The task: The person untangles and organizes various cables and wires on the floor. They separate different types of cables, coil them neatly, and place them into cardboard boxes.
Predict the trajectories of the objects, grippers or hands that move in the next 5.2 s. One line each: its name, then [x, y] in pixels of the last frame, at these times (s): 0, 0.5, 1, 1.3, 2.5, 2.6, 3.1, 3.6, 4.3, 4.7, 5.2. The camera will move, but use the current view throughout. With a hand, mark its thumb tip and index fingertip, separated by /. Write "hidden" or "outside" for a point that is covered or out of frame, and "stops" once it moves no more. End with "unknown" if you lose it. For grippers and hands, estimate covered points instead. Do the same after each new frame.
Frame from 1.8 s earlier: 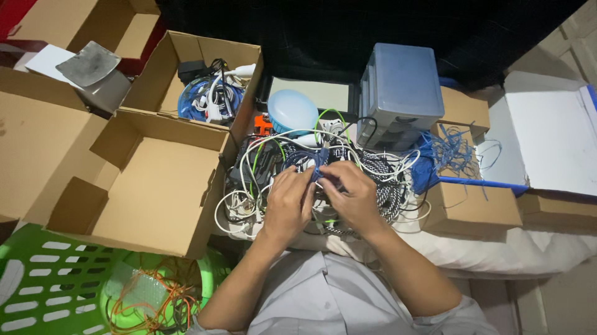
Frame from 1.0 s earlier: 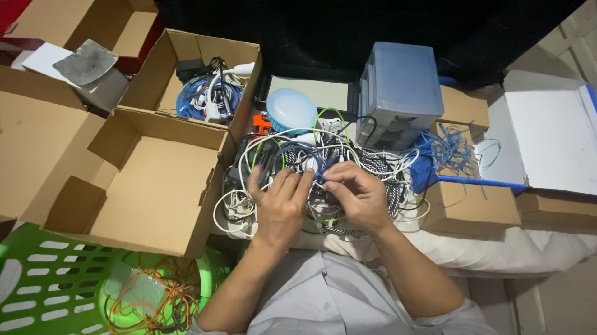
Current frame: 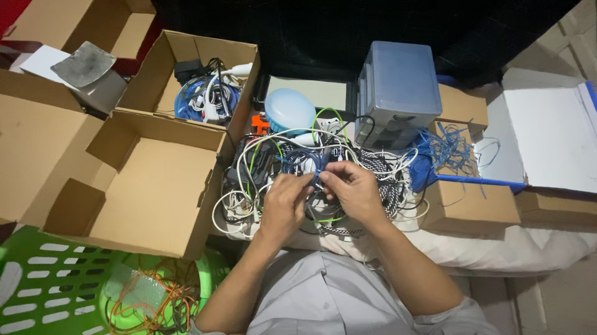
dark blue flat USB cable: [306, 163] [310, 167] [310, 169] [310, 169] [311, 168] [312, 168] [310, 167] [315, 167] [315, 167] [321, 159] [320, 165]
blue twist tie: [316, 177] [319, 175] hidden hidden [315, 184] [318, 184] [313, 185] [318, 186] [461, 149] hidden hidden
left hand: [311, 189]/[312, 174] [307, 189]/[306, 166] [306, 190]/[311, 165] [306, 191]/[311, 165] [305, 189]/[305, 169] [305, 189]/[304, 168] [304, 186]/[300, 161] [311, 189]/[303, 159] [310, 179]/[301, 157] [318, 174]/[309, 155] [305, 177]/[301, 158]
right hand: [323, 174]/[323, 171] [323, 177]/[324, 171] [323, 178]/[328, 166] [323, 176]/[323, 173] [320, 185]/[322, 186] [326, 186]/[327, 192] [316, 186]/[322, 176] [323, 188]/[324, 189] [485, 137]/[479, 142] [373, 178]/[372, 172] [335, 193]/[336, 185]

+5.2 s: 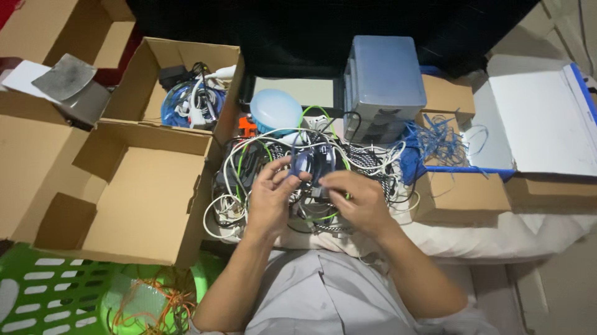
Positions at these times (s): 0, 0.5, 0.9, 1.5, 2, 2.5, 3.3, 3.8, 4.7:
dark blue flat USB cable: [311, 164] [344, 183] [345, 178] [309, 202] [332, 188] [281, 154] [241, 135] [165, 159] [165, 159]
left hand: [298, 177]/[293, 158] [292, 198]/[287, 176] [306, 194]/[297, 163] [294, 205]/[291, 188] [291, 220]/[290, 196] [245, 200]/[245, 185] [216, 175]/[209, 158] [193, 158]/[190, 140] [169, 123]/[168, 121]
right hand: [327, 191]/[327, 183] [360, 176]/[363, 172] [367, 169]/[366, 165] [377, 221]/[379, 200] [384, 173]/[386, 171] [394, 113]/[402, 118] [312, 119]/[318, 119] [253, 105]/[256, 99] [169, 94]/[167, 90]

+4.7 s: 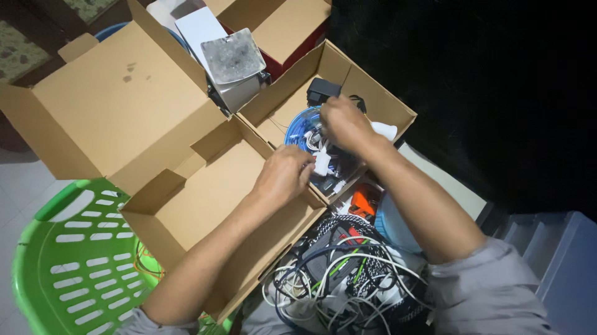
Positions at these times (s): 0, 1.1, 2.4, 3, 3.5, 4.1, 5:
white gooseneck lamp socket with red switch: [325, 154] [325, 154] [325, 154] [325, 154] [332, 143] [338, 134] [354, 146]
bunch of small coiled white cables: [317, 144] [316, 181] [323, 170] [319, 179] [317, 159] [315, 183] [316, 190]
left hand: [313, 166]/[313, 162] [309, 175]/[313, 167] [308, 167]/[315, 145] [303, 175]/[307, 155] [303, 164]/[306, 153] [294, 187]/[307, 172] [299, 193]/[310, 178]
right hand: [327, 125]/[327, 119] [329, 127]/[331, 128] [320, 127]/[321, 130] [326, 128]/[318, 122] [324, 127]/[321, 125] [359, 133]/[355, 126] [385, 132]/[379, 131]

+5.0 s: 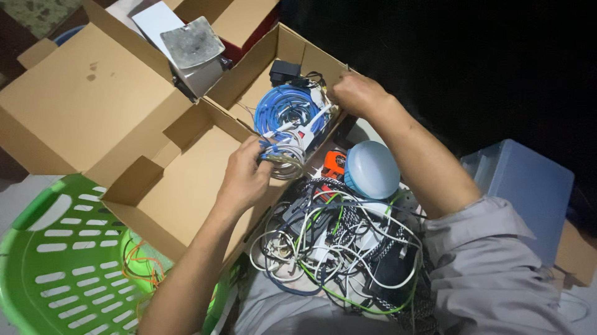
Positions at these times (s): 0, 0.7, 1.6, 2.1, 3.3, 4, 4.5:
white gooseneck lamp socket with red switch: [319, 116] [388, 181] [374, 236] [360, 240] stops
black power adapter with cord: [285, 73] [285, 73] [285, 73] [285, 73] [302, 73] [398, 161] [372, 219]
bunch of small coiled white cables: [285, 156] [290, 153] [346, 206] [290, 167] [299, 155] [297, 160] [347, 211]
left hand: [268, 160]/[276, 145] [272, 161]/[284, 147] [329, 207]/[339, 190] [278, 168]/[286, 148] [291, 151]/[296, 132] [291, 155]/[296, 138] [351, 197]/[351, 187]
right hand: [344, 98]/[339, 98] [412, 138]/[394, 137] [398, 220]/[389, 201] [344, 115]/[338, 109] [324, 77]/[322, 63] [418, 174]/[395, 154] [426, 256]/[404, 230]

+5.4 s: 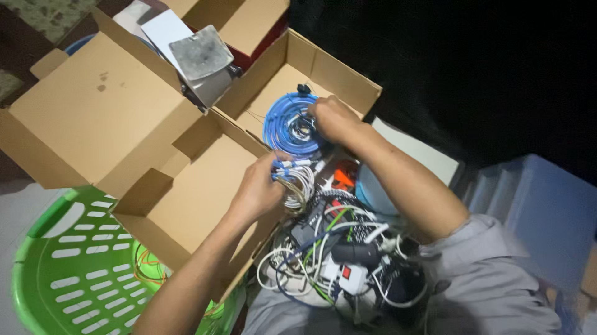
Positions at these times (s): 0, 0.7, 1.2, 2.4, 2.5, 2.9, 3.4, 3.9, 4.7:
bunch of small coiled white cables: [297, 182] [302, 178] [305, 161] [283, 180] [293, 191] [348, 229] [363, 229] [360, 225] [360, 225]
small black plug: [303, 90] [303, 90] [303, 90] [324, 89] [338, 115] [375, 205] hidden hidden hidden
left hand: [280, 179]/[288, 159] [288, 177]/[293, 155] [287, 168]/[291, 146] [281, 170]/[265, 163] [290, 183]/[276, 172] [338, 221]/[345, 205] [357, 241]/[374, 197] [295, 161]/[295, 158] [296, 166]/[292, 163]
right hand: [320, 122]/[312, 117] [305, 119]/[302, 114] [309, 123]/[303, 110] [324, 99]/[321, 92] [342, 122]/[339, 114] [383, 225]/[380, 215] [395, 184]/[396, 179] [326, 160]/[319, 154] [318, 158]/[309, 156]

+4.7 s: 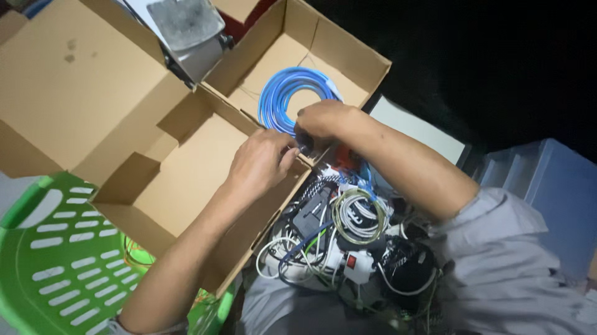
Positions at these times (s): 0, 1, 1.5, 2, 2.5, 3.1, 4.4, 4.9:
large blue cable coil: [300, 103] [300, 103] [300, 103] [300, 103] [300, 103] [299, 102] [300, 82] [192, 79]
small dark gadget with blue tip: [305, 147] [299, 224] [450, 234] [512, 280] [482, 277] hidden hidden hidden
left hand: [295, 154]/[291, 150] [293, 170]/[291, 161] [372, 237]/[378, 209] [459, 298]/[486, 277] [444, 292]/[461, 272] [305, 138]/[304, 132] [271, 54]/[260, 17] [114, 71]/[67, 18]
right hand: [317, 143]/[307, 140] [318, 216]/[309, 209] [453, 264]/[438, 207] [509, 295]/[515, 262] [482, 289]/[490, 266] [342, 110]/[344, 100] [319, 52]/[332, 28] [203, 61]/[211, 13]

